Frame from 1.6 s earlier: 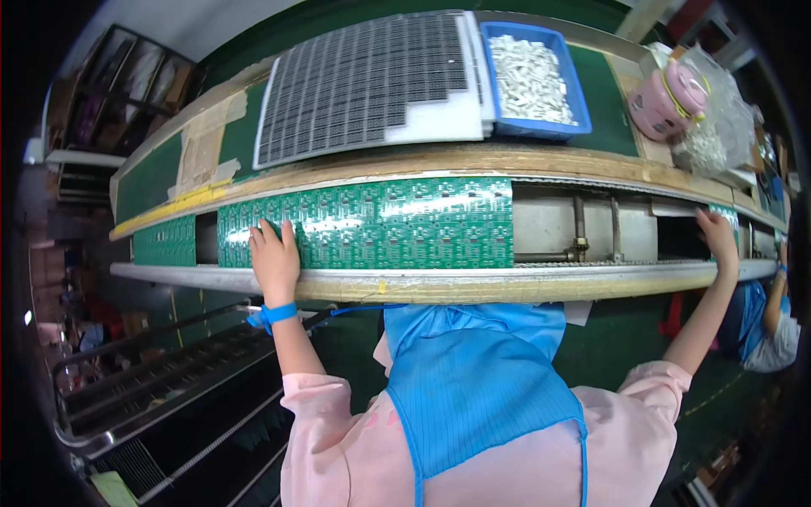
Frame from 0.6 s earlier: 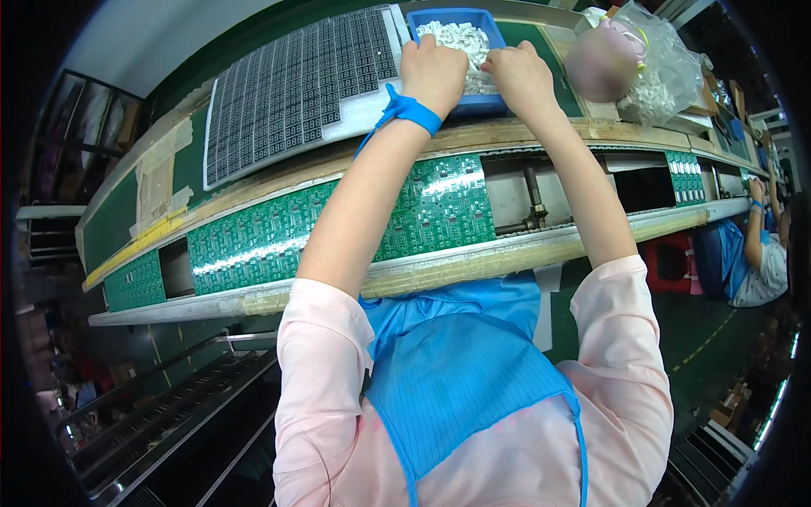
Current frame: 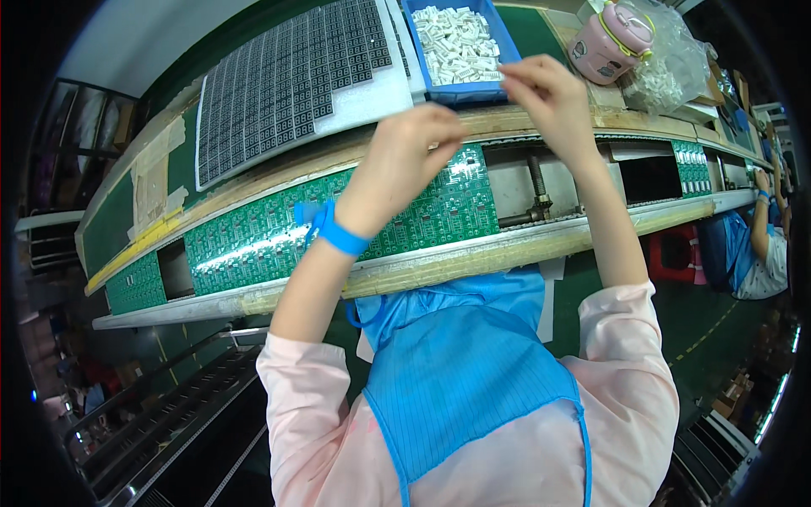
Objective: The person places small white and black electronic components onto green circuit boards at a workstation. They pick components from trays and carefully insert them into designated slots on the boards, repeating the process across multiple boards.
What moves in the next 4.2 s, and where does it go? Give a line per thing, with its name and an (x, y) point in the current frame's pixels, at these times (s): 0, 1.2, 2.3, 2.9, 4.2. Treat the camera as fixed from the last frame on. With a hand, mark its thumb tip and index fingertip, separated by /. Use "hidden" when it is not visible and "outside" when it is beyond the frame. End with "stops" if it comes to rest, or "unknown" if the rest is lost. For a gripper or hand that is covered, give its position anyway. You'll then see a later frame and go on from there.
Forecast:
small white connector: (502, 71) (479, 157) (472, 169) stops
left hand: (455, 140)/(465, 125) (435, 188)/(436, 175) (440, 183)/(436, 178) (456, 64)/(459, 62) (433, 184)/(427, 168)
right hand: (501, 83)/(498, 74) (484, 168)/(477, 157) (480, 174)/(479, 145) (479, 175)/(474, 156) (479, 173)/(475, 165)

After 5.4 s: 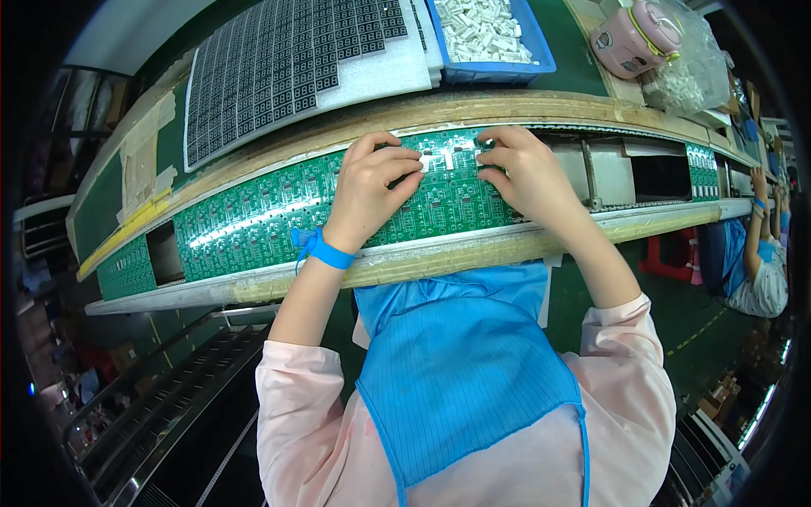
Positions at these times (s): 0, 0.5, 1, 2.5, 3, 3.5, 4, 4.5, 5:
small white connector: hidden hidden (439, 163) (494, 188) stops
left hand: (414, 175)/(414, 169) (416, 181)/(415, 168) (423, 185)/(420, 165) (410, 178)/(413, 171) (409, 177)/(412, 171) (407, 181)/(412, 174) (405, 179)/(409, 171) (401, 176)/(402, 150) (429, 169)/(440, 143)
right hand: (483, 169)/(482, 159) (448, 133)/(442, 103) (449, 167)/(442, 154) (499, 186)/(487, 182) stops

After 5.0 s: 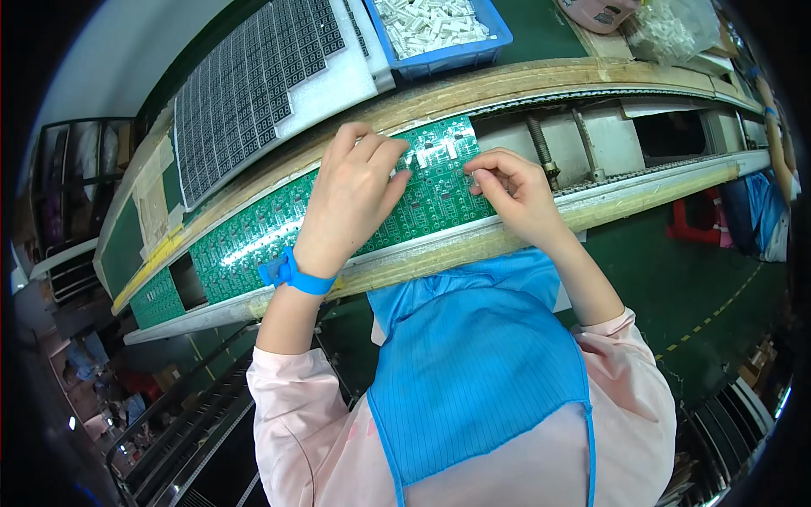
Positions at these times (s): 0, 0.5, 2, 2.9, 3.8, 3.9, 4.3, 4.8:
small white connector: (473, 179) (472, 188) (476, 198) (469, 200) stops
left hand: (402, 171)/(406, 144) (410, 28)/(411, 32) (428, 18)/(430, 17) (408, 14)/(412, 15) (358, 190)/(363, 172) (359, 189)/(364, 172) (360, 188)/(349, 149) (360, 190)/(357, 158)
right hand: (477, 174)/(465, 170) (480, 194)/(464, 175) (490, 204)/(475, 184) (464, 23)/(470, 1) (422, 14)/(431, 14) stops

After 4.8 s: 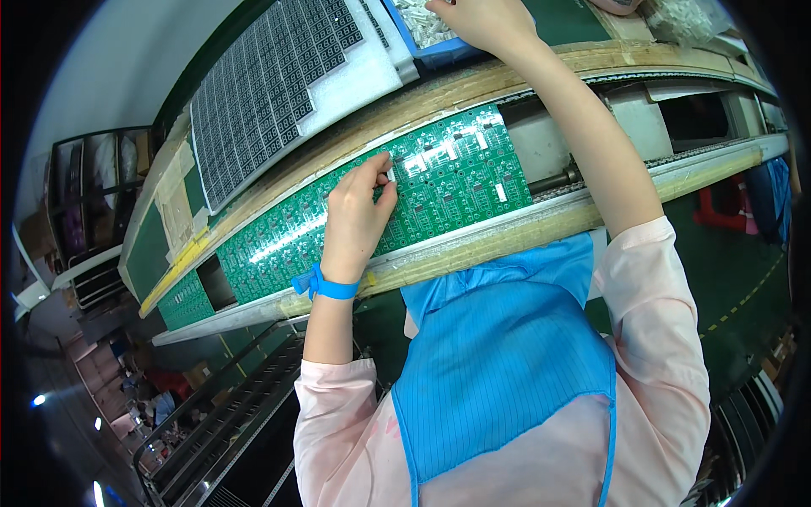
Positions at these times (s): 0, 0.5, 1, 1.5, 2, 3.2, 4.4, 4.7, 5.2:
green circuit board panel: (450, 172) (450, 172) (450, 172) (450, 172) (450, 172) (450, 172) (450, 172) (450, 172) (476, 164)
small white connector: (390, 174) (392, 173) hidden hidden hidden (433, 159) stops
small white connector: hidden hidden hidden (489, 191) (478, 196) (471, 203) (511, 192) stops
small white connector: hidden hidden hidden hidden hidden (338, 168) (360, 187) (362, 185) (404, 172)
left hand: (388, 184)/(383, 152) (390, 181)/(389, 148) (415, 90)/(417, 50) outside outside (372, 162)/(368, 151) (369, 196)/(367, 188) (371, 197)/(370, 186) (426, 215)/(387, 139)
right hand: (439, 4)/(446, 1) (441, 4)/outside (462, 23)/(458, 6) (506, 191)/(486, 177) (499, 198)/(484, 176) (494, 205)/(491, 199) (451, 15)/(461, 10) (455, 18)/(459, 11) outside

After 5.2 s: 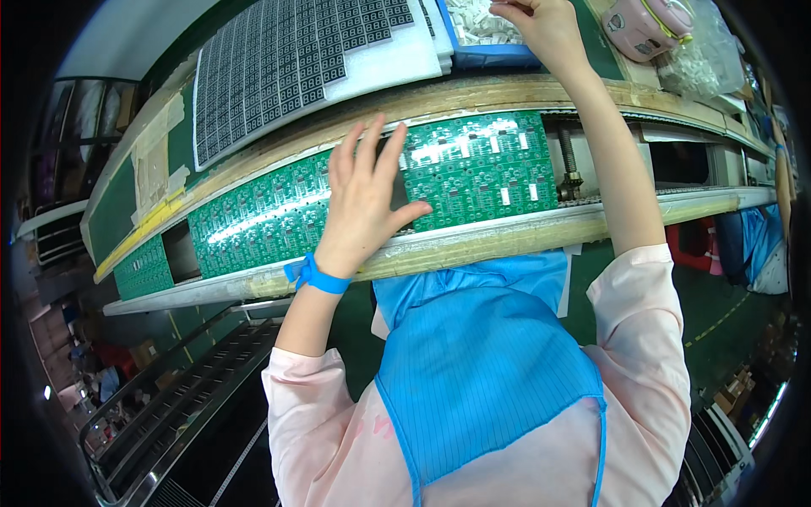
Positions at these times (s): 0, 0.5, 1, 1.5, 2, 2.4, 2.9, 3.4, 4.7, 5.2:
small white connector: hidden (517, 163) (525, 184) (506, 192) (503, 198) (496, 197) stops
small white connector: hidden hidden hidden hidden hidden (455, 158) (433, 211) stops
left hand: (420, 210)/(402, 126) (486, 23)/(486, 18) (483, 9)/(481, 14) (482, 11)/(485, 14) (502, 9)/(505, 8) (461, 162)/(463, 140) (427, 221)/(429, 208) (438, 215)/(436, 207) (431, 223)/(433, 213) (433, 226)/(436, 213)
right hand: (495, 11)/(498, 2) (518, 170)/(510, 152) (526, 188)/(509, 160) (515, 200)/(508, 177) (512, 201)/(505, 191) (513, 182)/(506, 157) (490, 28)/(494, 22) (493, 15)/(495, 14) (487, 202)/(480, 189) (490, 199)/(489, 189)

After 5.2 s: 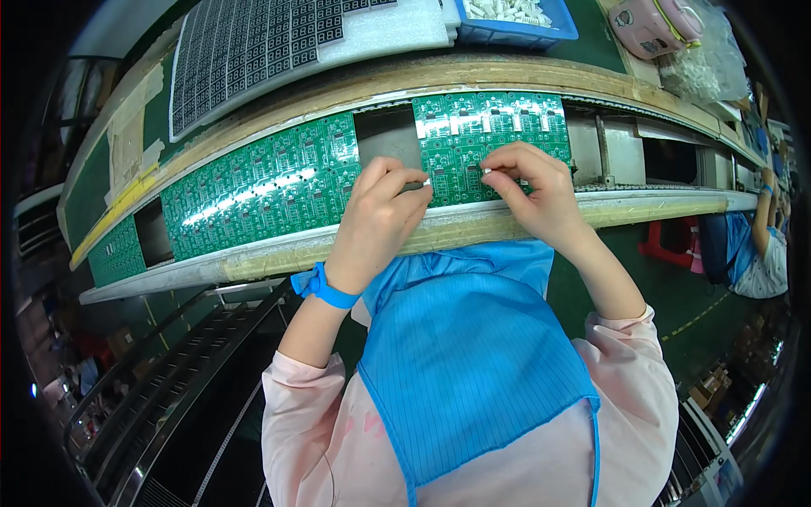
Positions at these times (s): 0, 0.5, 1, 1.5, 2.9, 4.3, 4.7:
small white connector: (427, 183) (427, 180) (429, 180) (430, 180) (387, 193) stops
small white connector: (487, 171) (476, 181) (470, 181) (469, 181) (420, 186) stops
black seven-segment display: hidden hidden hidden hidden hidden (481, 79) (519, 114)
left hand: (423, 205)/(428, 192) (423, 203)/(428, 189) (425, 204)/(428, 191) (427, 200)/(428, 189) (355, 96)/(367, 57) (317, 63)/(321, 39) (307, 65)/(320, 44)
right hand: (486, 180)/(486, 169) (482, 189)/(469, 165) (477, 190)/(474, 165) (477, 190)/(478, 172) (496, 61)/(493, 41) (486, 82)/(478, 67) (531, 129)/(524, 116)

